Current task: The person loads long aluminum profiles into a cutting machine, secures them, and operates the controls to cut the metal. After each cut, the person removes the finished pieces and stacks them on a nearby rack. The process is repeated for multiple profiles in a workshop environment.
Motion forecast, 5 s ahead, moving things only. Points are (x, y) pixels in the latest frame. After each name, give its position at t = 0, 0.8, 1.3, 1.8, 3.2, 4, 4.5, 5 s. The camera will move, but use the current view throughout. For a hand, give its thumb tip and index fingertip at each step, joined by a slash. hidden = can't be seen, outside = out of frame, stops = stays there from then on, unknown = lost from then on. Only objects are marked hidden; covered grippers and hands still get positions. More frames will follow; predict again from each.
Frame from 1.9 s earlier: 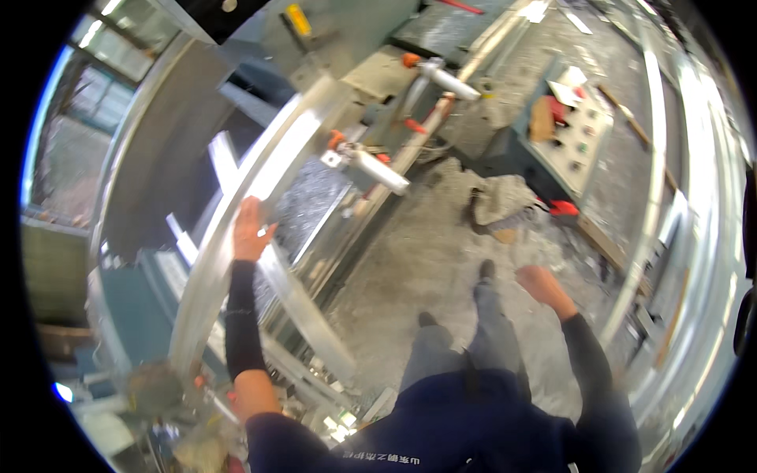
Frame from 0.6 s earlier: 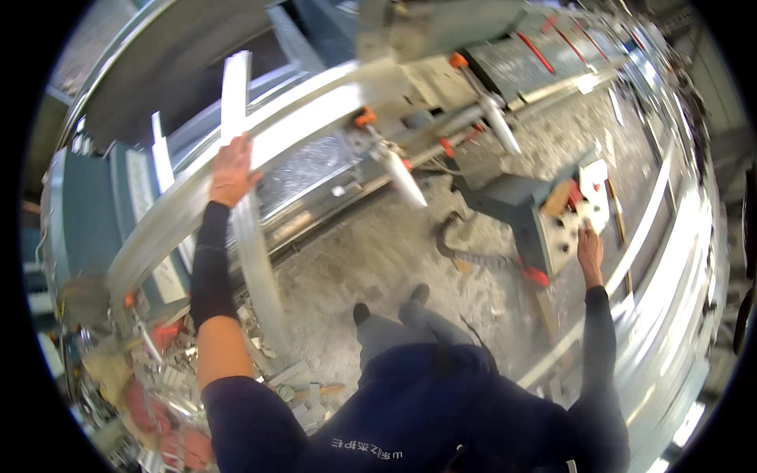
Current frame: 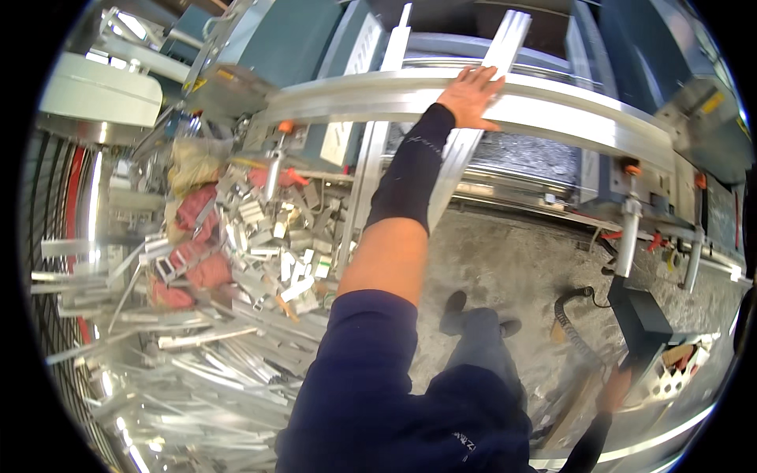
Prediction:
long aluminum profile: (479, 104) (439, 91) (473, 90) (494, 91) (470, 94) (486, 97) (479, 94) (478, 98)
left hand: (498, 128)/(504, 78) (515, 108)/(511, 69) (479, 83)/(459, 70) (471, 76)/(457, 58) (490, 88)/(469, 75) (483, 84)/(459, 71) (485, 84)/(458, 72) (491, 86)/(464, 75)
right hand: (618, 366)/(628, 365) (547, 346)/(545, 359) (501, 374)/(515, 372) (614, 395)/(621, 393) (592, 399)/(609, 388) stops

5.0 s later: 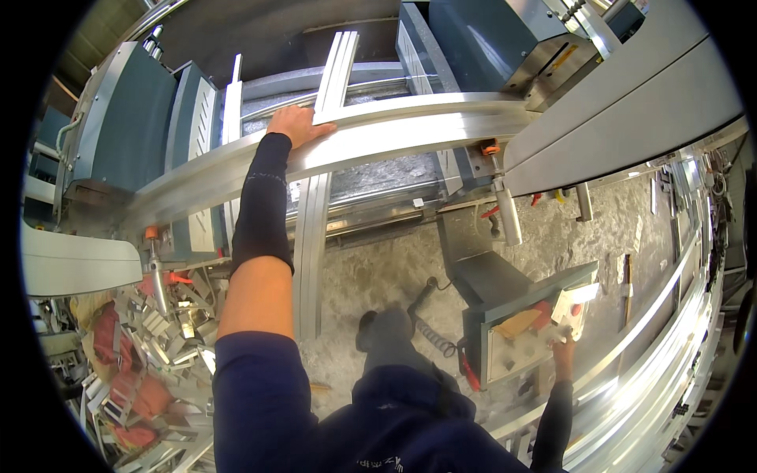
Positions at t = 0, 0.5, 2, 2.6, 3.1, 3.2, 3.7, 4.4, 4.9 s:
long aluminum profile: (325, 142) (307, 147) (310, 148) (311, 148) (314, 139) (313, 140) (314, 137) (308, 148) (310, 148)

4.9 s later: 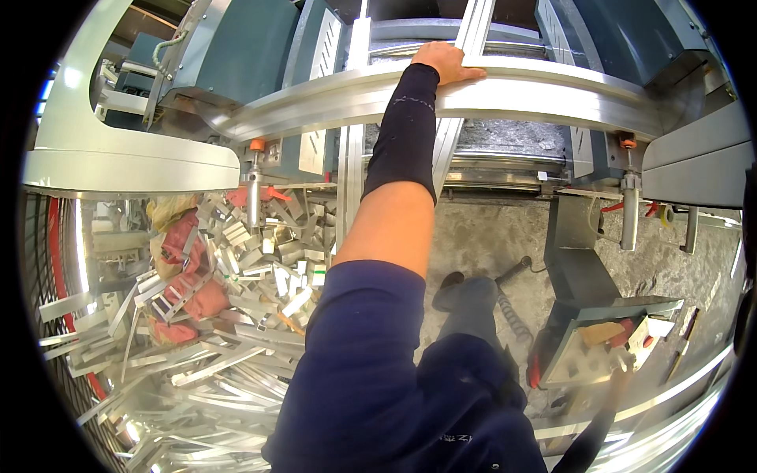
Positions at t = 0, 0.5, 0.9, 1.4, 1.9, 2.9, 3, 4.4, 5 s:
long aluminum profile: (447, 91) (446, 92) (444, 90) (445, 91) (446, 90) (447, 90) (446, 90) (471, 73) (480, 75)
left hand: (486, 75)/(451, 66) (484, 76)/(449, 65) (481, 76)/(447, 65) (481, 76)/(448, 63) (483, 76)/(449, 62) (483, 77)/(449, 61) (483, 77)/(449, 62) (458, 60)/(431, 44) (457, 61)/(428, 49)
right hand: (617, 370)/(632, 355) (617, 369)/(632, 354) (617, 368)/(630, 354) (618, 367)/(632, 353) (619, 368)/(635, 361) (617, 371)/(631, 360) (618, 371)/(631, 360) (567, 368)/(569, 374) (595, 366)/(610, 362)

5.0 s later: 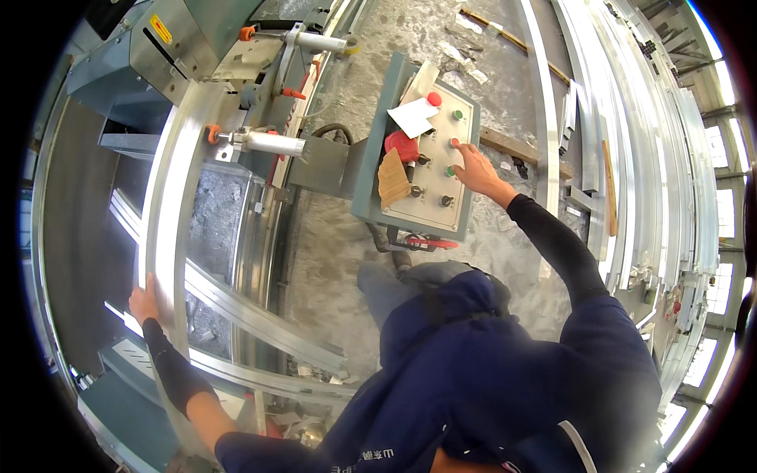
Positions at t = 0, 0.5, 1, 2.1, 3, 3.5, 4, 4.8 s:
long aluminum profile: (163, 254) (171, 260) (189, 258) (192, 271) (184, 270) (183, 283) (178, 279) (194, 277)
small aluminum offcuts: hidden hidden hidden hidden (225, 78) (221, 87) (246, 39) (262, 73)
left hand: (148, 277)/(141, 292) (154, 278)/(147, 295) (160, 275)/(153, 292) (162, 293)/(152, 304) (156, 291)/(144, 301) (160, 291)/(148, 301) stops
right hand: (454, 170)/(454, 148) (456, 159)/(458, 136) (263, 127)/(256, 120) (205, 93)/(213, 86) (213, 87)/(214, 83) (234, 98)/(221, 91) (233, 65)/(236, 54) (265, 80)/(258, 70)

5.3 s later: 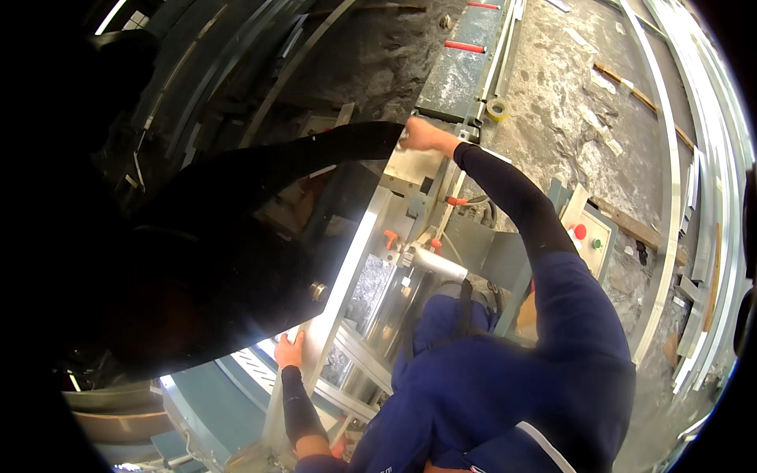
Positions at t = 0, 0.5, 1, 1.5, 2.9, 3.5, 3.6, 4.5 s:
long aluminum profile: (325, 313) (321, 318) (298, 309) stops
small aluminum offcuts: (402, 138) (389, 212) (375, 298) (362, 375) hidden hidden hidden hidden
left hand: (301, 336)/(286, 338) (305, 358)/(290, 351) (344, 397)/(343, 396) (422, 413)/(422, 409) (499, 400)/(500, 392) (512, 386)/(515, 377) (514, 385)/(517, 377) (524, 371)/(529, 365)
right hand: (402, 148)/(401, 136) (431, 106)/(424, 100) (424, 74)/(422, 70) (349, 375)/(350, 374) (272, 453)/(267, 450) (271, 444)/(267, 440) (273, 441)/(270, 436) (285, 446)/(285, 445)

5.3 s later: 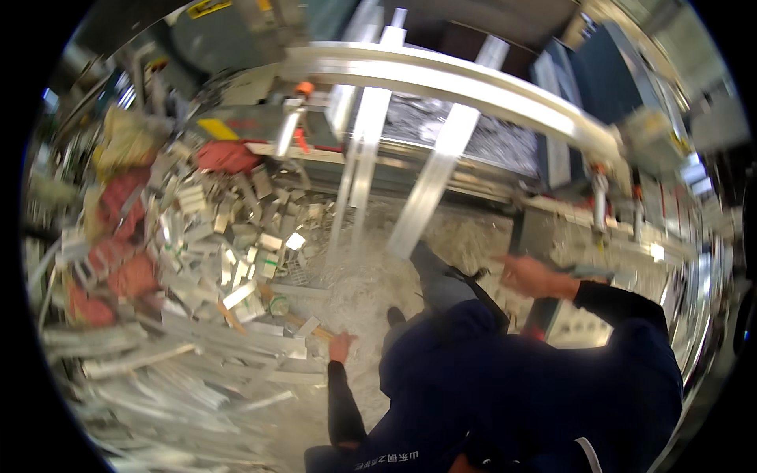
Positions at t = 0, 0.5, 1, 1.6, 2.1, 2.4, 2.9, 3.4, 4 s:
long aluminum profile: (461, 85) (461, 85) (461, 85) (461, 85) (461, 85) (461, 85) (445, 142) (429, 186) (421, 190)
left hand: (349, 336)/(354, 336) (350, 357)/(349, 345) (426, 414)/(434, 391) (444, 409)/(457, 391) (422, 367)/(436, 348) (369, 332)/(380, 297) (458, 91)/(453, 65) (465, 93)/(448, 93) (469, 93)/(453, 105)
right hand: (505, 290)/(493, 261) (511, 430)/(517, 404) (525, 418)/(527, 404) (521, 410)/(522, 402) (502, 368)/(497, 354) (511, 348)/(508, 318) (501, 153)/(495, 164) (491, 122)/(479, 126) (493, 119)/(476, 124)

